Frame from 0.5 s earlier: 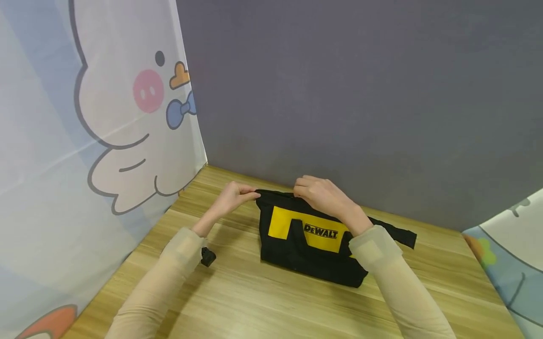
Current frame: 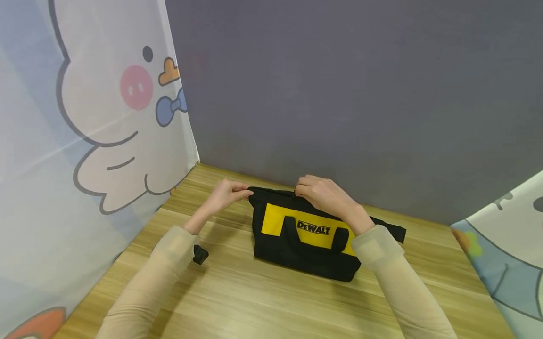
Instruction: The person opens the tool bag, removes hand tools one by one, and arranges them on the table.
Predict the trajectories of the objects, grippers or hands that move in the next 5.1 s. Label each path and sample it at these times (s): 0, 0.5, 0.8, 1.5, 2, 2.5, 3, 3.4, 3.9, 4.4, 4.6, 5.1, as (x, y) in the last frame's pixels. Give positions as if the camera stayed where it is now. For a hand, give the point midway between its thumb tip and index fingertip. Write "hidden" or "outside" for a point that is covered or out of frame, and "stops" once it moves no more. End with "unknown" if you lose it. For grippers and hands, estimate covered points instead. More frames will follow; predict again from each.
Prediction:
right hand: (298, 199) (302, 200) (303, 200) (320, 203) (329, 205) (335, 207) (338, 207) (344, 208) (353, 210) (359, 210) (364, 211) (364, 210)

